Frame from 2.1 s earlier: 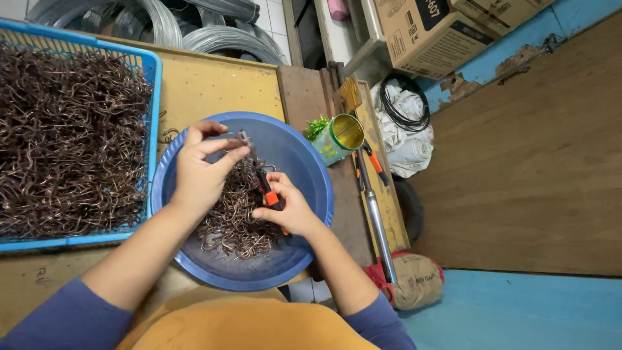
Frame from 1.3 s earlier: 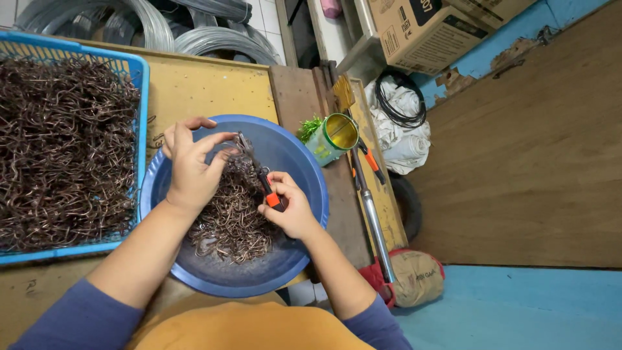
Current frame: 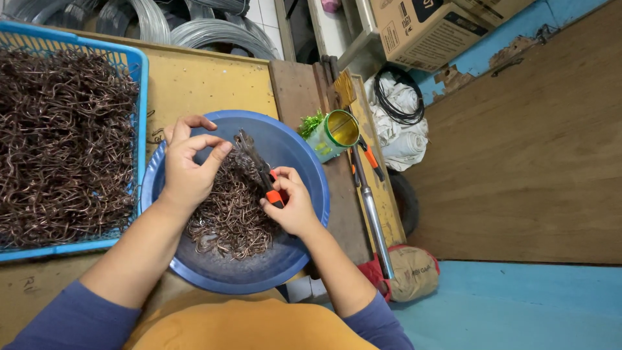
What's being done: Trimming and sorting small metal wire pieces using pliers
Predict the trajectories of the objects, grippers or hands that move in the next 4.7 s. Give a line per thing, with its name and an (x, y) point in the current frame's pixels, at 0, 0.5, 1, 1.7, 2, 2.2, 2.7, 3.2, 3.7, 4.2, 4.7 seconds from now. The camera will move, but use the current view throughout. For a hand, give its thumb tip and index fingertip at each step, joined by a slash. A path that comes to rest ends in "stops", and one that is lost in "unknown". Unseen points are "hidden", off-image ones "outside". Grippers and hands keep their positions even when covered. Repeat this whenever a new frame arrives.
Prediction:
black and orange pliers: (266, 182) (270, 180) (267, 180) (267, 180) (269, 181) (268, 182) (265, 180) (264, 184) (286, 173) (293, 170) (286, 174)
left hand: (231, 144)/(227, 148) (234, 147)/(231, 150) (235, 147)/(233, 151) (241, 153)/(235, 156) (242, 153)/(238, 158) (245, 156)/(240, 161) (243, 155)/(238, 161) (237, 153)/(230, 158) (229, 146)/(225, 155) (228, 144)/(223, 151) (242, 155)/(245, 141)
right hand: (263, 202)/(273, 196) (268, 204)/(271, 167) (257, 201)/(266, 175) (261, 193)/(264, 171) (249, 198)/(263, 177) (253, 203)/(263, 179) (259, 194)/(264, 187) (253, 197)/(265, 196) (279, 188)/(279, 182) (285, 186)/(289, 184) (281, 189)/(281, 183)

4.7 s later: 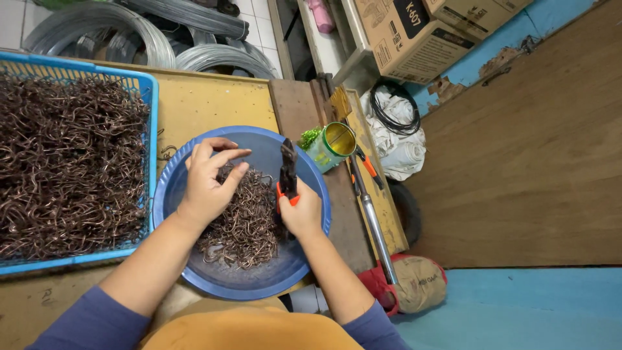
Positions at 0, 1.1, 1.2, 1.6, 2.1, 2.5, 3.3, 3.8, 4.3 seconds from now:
black and orange pliers: (288, 183) (275, 183) (274, 182) (274, 182) (273, 183) (274, 182) (273, 184) (275, 184) (279, 184)
small bent copper wire piece: hidden hidden hidden (123, 138) (107, 131) (166, 136) (237, 142) (244, 157) (247, 154)
left hand: (246, 165)/(248, 152) (128, 153)/(124, 150) (117, 145)/(121, 142) (123, 138)/(110, 133) (105, 138)/(101, 130) (166, 145)/(160, 134) (240, 157)/(237, 148) (245, 161)/(247, 162) (249, 170)/(249, 169)
right hand: (283, 197)/(283, 192) (279, 201)/(283, 205) (278, 201)/(279, 205) (277, 199)/(270, 189) (272, 200)/(270, 197) (273, 198)/(269, 181) (272, 197)/(274, 176) stops

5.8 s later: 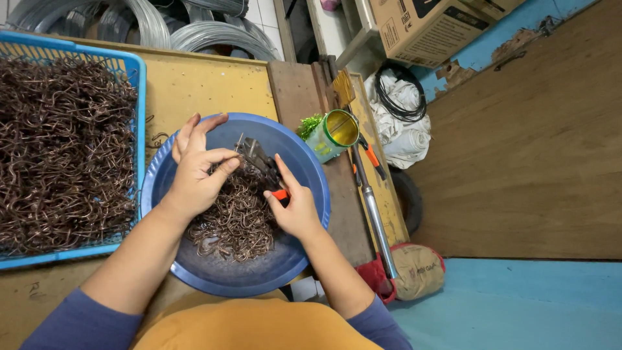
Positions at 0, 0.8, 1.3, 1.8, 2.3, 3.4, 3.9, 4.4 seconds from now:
black and orange pliers: (270, 175) (269, 174) (279, 171) (286, 169) (277, 176) (269, 176) stops
small bent copper wire piece: (239, 148) (238, 148) (242, 148) (241, 149) (242, 149) (246, 161) stops
left hand: (240, 159)/(243, 161) (239, 159)/(242, 161) (241, 161)/(244, 161) (240, 162)/(243, 163) (240, 164)/(245, 167) (249, 172)/(252, 172) stops
right hand: (269, 194)/(277, 157) (270, 197)/(281, 179) (277, 184)/(275, 175) (285, 182)/(283, 171) (273, 189)/(279, 167) (263, 195)/(283, 157) (252, 201)/(270, 164) (255, 207)/(270, 165)

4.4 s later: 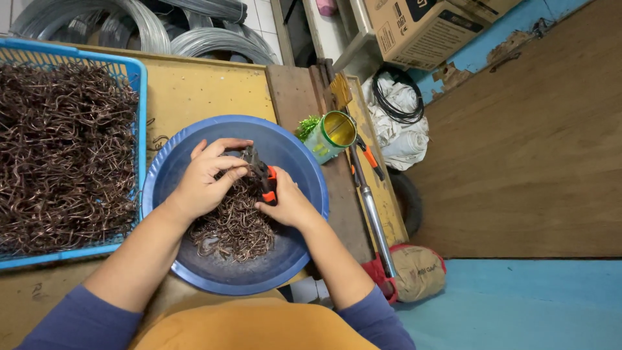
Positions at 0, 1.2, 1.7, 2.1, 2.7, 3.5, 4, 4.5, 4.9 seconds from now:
small bent copper wire piece: (246, 159) (240, 149) (238, 148) (234, 150) (237, 153) (239, 156) (240, 157) (235, 153) (234, 151)
left hand: (248, 169)/(252, 169) (245, 166)/(245, 167) (244, 166)/(244, 166) (241, 164)/(240, 164) (243, 166)/(246, 168) (245, 170)/(246, 168) (247, 171)/(248, 169) (242, 167)/(244, 166) (241, 165)/(242, 165)
right hand: (254, 208)/(268, 166) (260, 195)/(269, 174) (268, 200)/(268, 175) (247, 197)/(265, 168) (253, 197)/(268, 170) (265, 199)/(268, 179) (263, 194)/(268, 173) (263, 198)/(266, 179) (265, 198)/(267, 186)

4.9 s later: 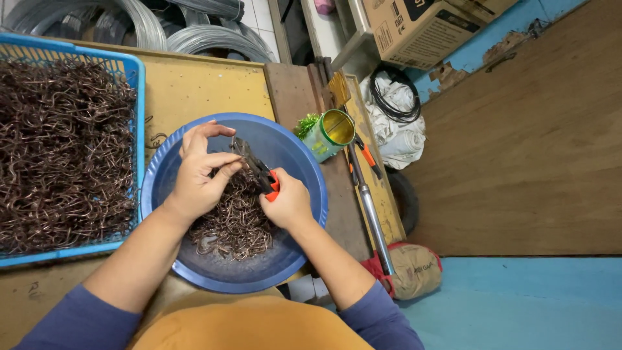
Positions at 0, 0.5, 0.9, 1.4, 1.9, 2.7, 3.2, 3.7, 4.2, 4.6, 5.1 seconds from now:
black and orange pliers: (263, 176) (260, 175) (274, 174) (289, 170) (286, 170) (274, 174) (273, 172) (274, 172) (286, 167) (279, 170) (262, 176)
small bent copper wire piece: hidden hidden hidden hidden hidden hidden (92, 106) (155, 108) (245, 173) (235, 157) (233, 162)
left hand: (241, 163)/(242, 163) (239, 160)/(242, 162) (239, 161)/(242, 162) (242, 160)/(246, 162) (236, 162)/(233, 140) (108, 124)/(95, 114) (93, 110)/(88, 107) (162, 125)/(157, 112) (240, 189)/(248, 160) (241, 171)/(239, 170) (231, 168)/(237, 178)
right hand: (265, 196)/(267, 184) (264, 194)/(268, 186) (269, 189)/(275, 183) (275, 187)/(280, 183) (273, 186)/(273, 166) (272, 192)/(272, 156) (271, 191)/(275, 156) (268, 192)/(274, 157) (276, 186)/(277, 171) (272, 190)/(277, 157) (266, 197)/(271, 163)

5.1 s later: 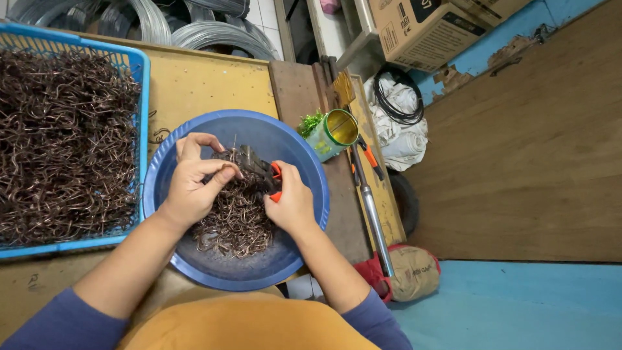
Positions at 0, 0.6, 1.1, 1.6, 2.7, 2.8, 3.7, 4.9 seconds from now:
left hand: (234, 167)/(239, 177) (238, 170)/(245, 178) (239, 170)/(246, 177) (237, 169)/(244, 176) (234, 162)/(240, 170) (233, 163)/(239, 171) (229, 160)/(235, 166) (229, 154)/(232, 158)
right hand: (267, 196)/(273, 163) (268, 195)/(273, 165) (270, 194)/(275, 168) (265, 196)/(268, 167) (256, 194)/(264, 173) (257, 194)/(263, 174) (263, 196)/(267, 167) (265, 201)/(272, 194)

